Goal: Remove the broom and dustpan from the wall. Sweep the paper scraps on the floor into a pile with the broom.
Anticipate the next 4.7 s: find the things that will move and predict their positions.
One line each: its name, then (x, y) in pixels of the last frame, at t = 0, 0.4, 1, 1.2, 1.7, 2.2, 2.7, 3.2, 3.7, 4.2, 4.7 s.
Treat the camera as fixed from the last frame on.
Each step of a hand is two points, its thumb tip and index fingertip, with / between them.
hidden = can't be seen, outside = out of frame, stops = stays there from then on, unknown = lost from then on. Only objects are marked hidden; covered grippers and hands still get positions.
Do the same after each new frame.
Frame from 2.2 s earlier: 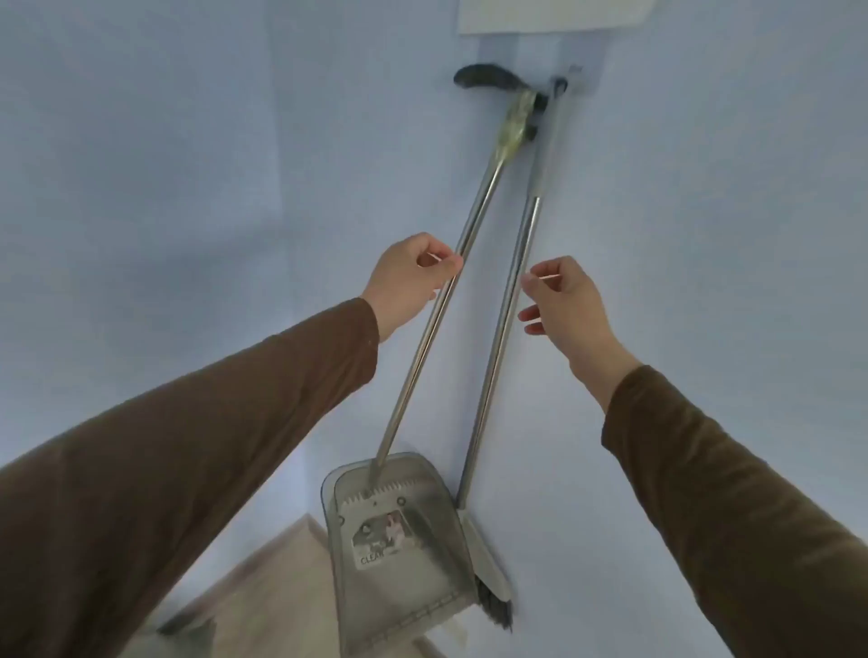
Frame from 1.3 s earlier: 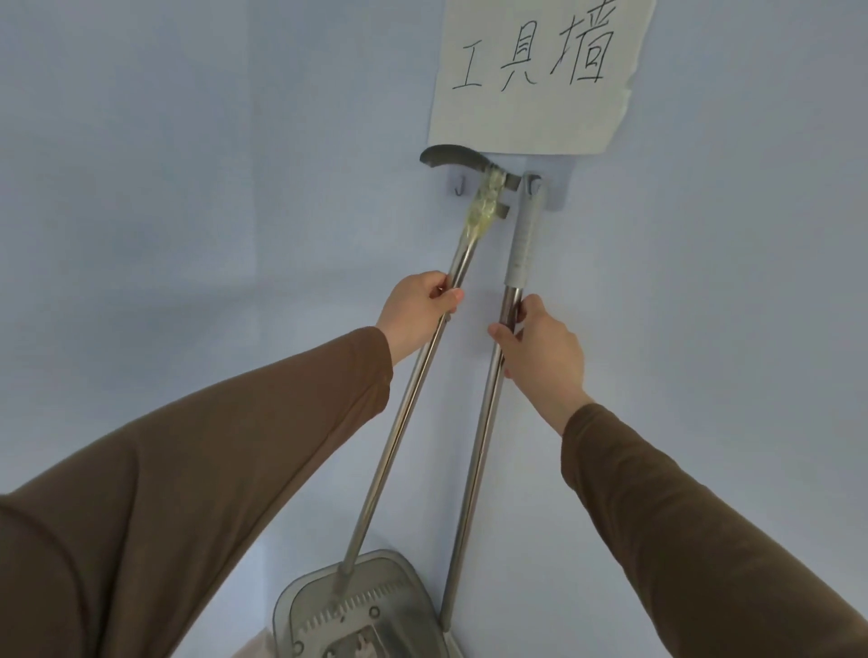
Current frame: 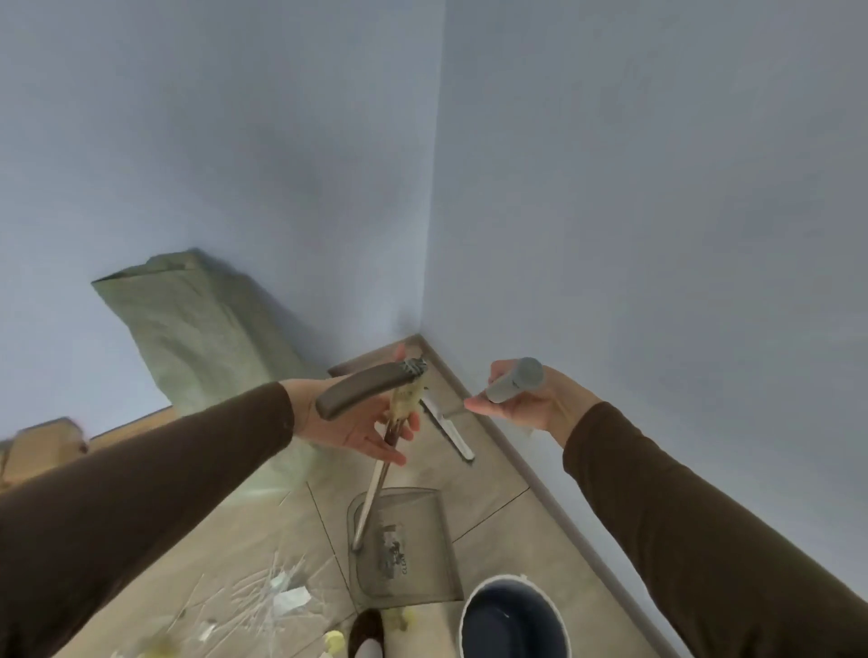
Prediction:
gray broom with metal handle: (468, 406) (431, 530) outside outside outside outside hidden hidden hidden hidden hidden
translucent long-handled dustpan: (380, 509) (319, 631) outside outside outside outside hidden outside outside outside outside
left hand: (410, 396)/(418, 419) (300, 583)/(317, 584) outside unknown
right hand: (490, 382)/(487, 374) (442, 576)/(442, 580) outside outside outside unknown

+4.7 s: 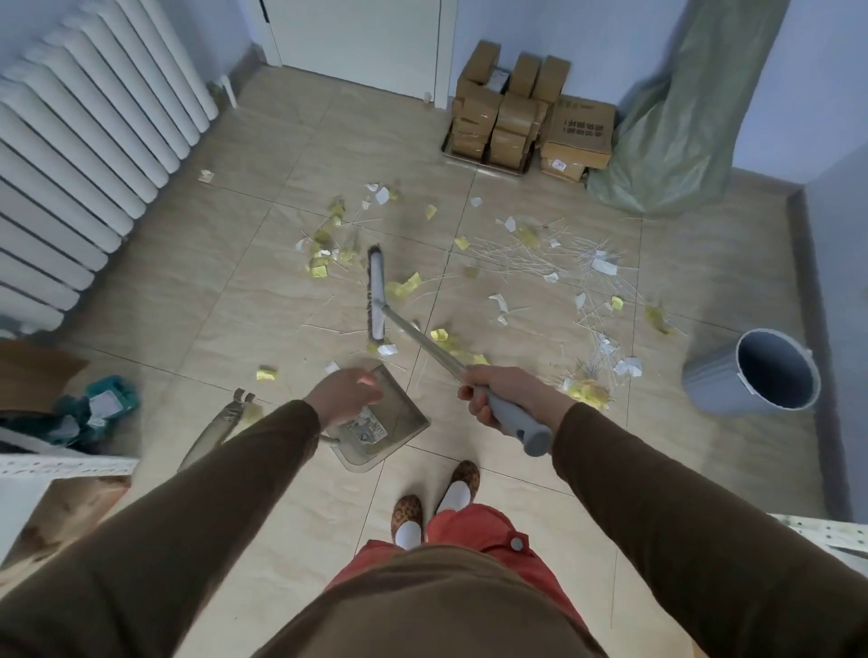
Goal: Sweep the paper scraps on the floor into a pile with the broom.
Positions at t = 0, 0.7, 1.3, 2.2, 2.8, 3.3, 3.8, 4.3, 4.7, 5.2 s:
gray broom with metal handle: (445, 357) (373, 278) (373, 277) (434, 267) (480, 254) (427, 171) (357, 136) (415, 107) (346, 82) (474, 103)
left hand: (380, 393)/(377, 384) (400, 351)/(394, 350) (417, 339)/(414, 341) (398, 337)/(398, 340) (405, 296)/(403, 300) (381, 228)/(383, 229) (353, 186)/(355, 191) (344, 133)/(348, 138) (342, 129)/(346, 132) (400, 131)/(403, 134)
right hand: (462, 377)/(464, 383) (387, 281)/(382, 281) (397, 287)/(395, 292) (456, 268)/(448, 277) (507, 256)/(499, 261) (442, 173)/(443, 179) (369, 139)/(368, 135) (432, 111)/(427, 117) (359, 88)/(356, 94) (481, 115)/(478, 113)

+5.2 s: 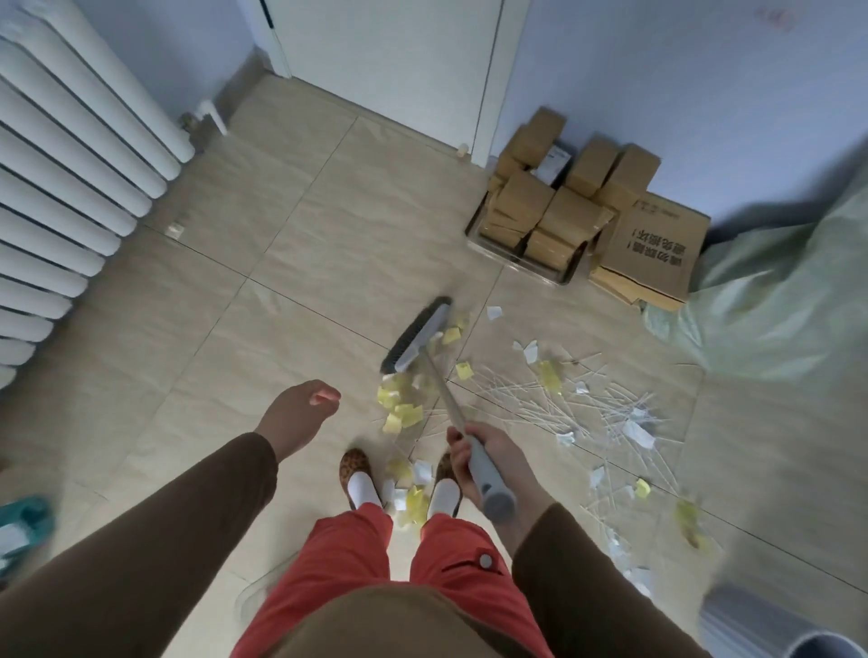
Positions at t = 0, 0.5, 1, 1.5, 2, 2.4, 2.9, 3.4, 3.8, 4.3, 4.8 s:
gray broom with metal handle: (450, 404) (497, 374) (551, 546) (707, 617) (752, 543) outside (857, 575) outside (824, 583) outside outside
left hand: (334, 403)/(341, 401) (405, 416)/(411, 413) (430, 524)/(436, 520) (502, 574)/(510, 574) (588, 617)/(596, 616) (691, 651)/(690, 643) (685, 647)/(687, 641) outside outside outside outside
right hand: (458, 429)/(450, 436) (507, 389)/(493, 392) (547, 561)/(542, 564) outside/(717, 626) (757, 595)/(742, 580) outside outside/(854, 605) outside (829, 632)/(809, 602) outside outside

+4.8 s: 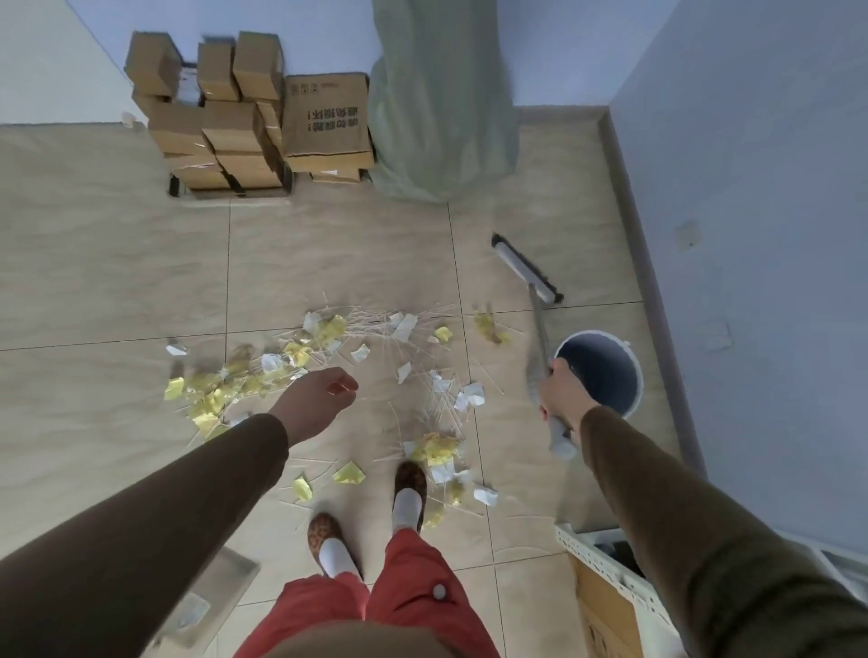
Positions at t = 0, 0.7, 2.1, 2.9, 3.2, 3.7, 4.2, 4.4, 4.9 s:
gray broom with metal handle: (542, 339) (449, 508) outside outside outside outside outside outside outside
left hand: (351, 391)/(355, 390) (309, 469)/(318, 463) outside/(320, 647) outside outside outside outside outside outside
right hand: (548, 386)/(543, 370) (483, 616)/(477, 570) outside outside outside outside outside outside outside

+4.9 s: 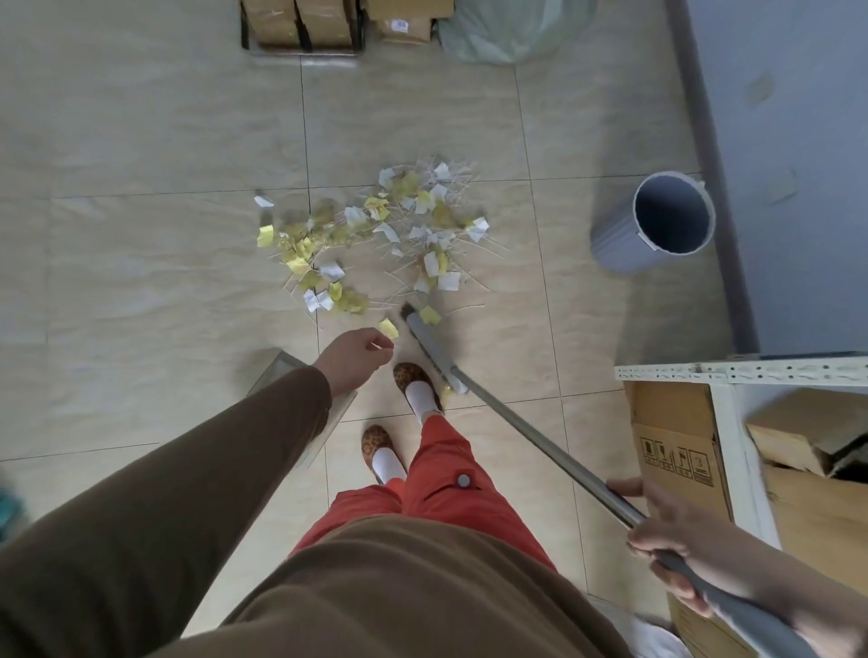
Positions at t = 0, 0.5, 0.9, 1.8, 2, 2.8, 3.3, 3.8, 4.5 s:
gray broom with metal handle: (556, 454) (502, 425) (497, 425) (606, 300) (620, 273) (396, 253) (445, 233) (254, 166) (481, 213)
left hand: (388, 351)/(389, 351) (368, 368)/(369, 367) (365, 375)/(367, 374) (440, 347)/(443, 345) (474, 334)/(474, 331) (382, 334)/(382, 330) (305, 279)/(311, 279) (272, 284)/(278, 283) (322, 245)/(327, 242)
right hand: (630, 545)/(603, 494) (542, 484)/(528, 455) (540, 495)/(531, 466) (655, 305)/(628, 301) (668, 283)/(631, 272) (414, 244)/(412, 251) (491, 235)/(472, 232) (274, 165)/(270, 170) (535, 240)/(513, 220)

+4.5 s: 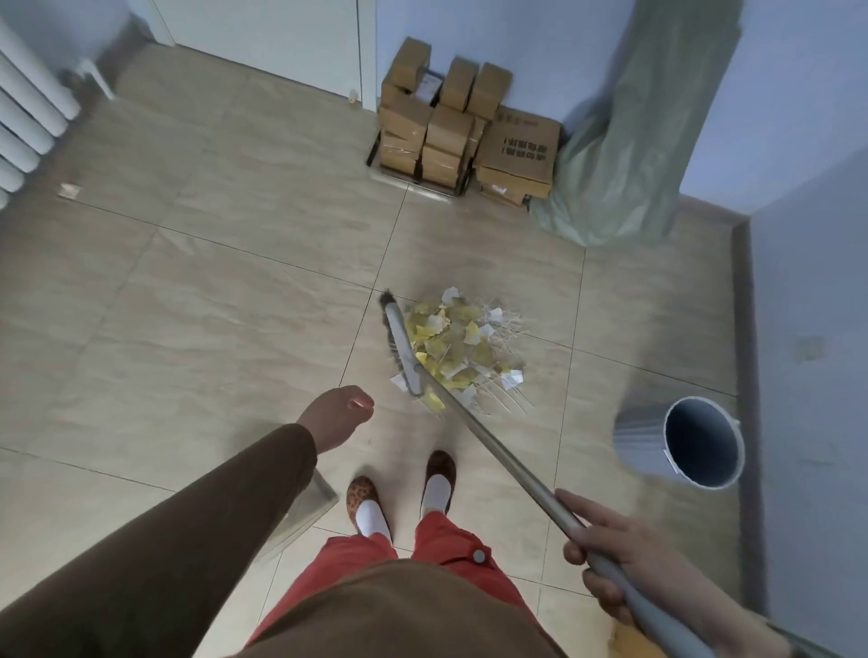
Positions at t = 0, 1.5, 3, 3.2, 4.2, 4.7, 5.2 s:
gray broom with metal handle: (522, 475) (684, 480) hidden hidden (552, 568) (488, 577) (387, 652)
left hand: (368, 411)/(373, 410) (430, 390)/(429, 389) unknown
right hand: (565, 539)/(550, 491) (731, 532)/(692, 489) unknown

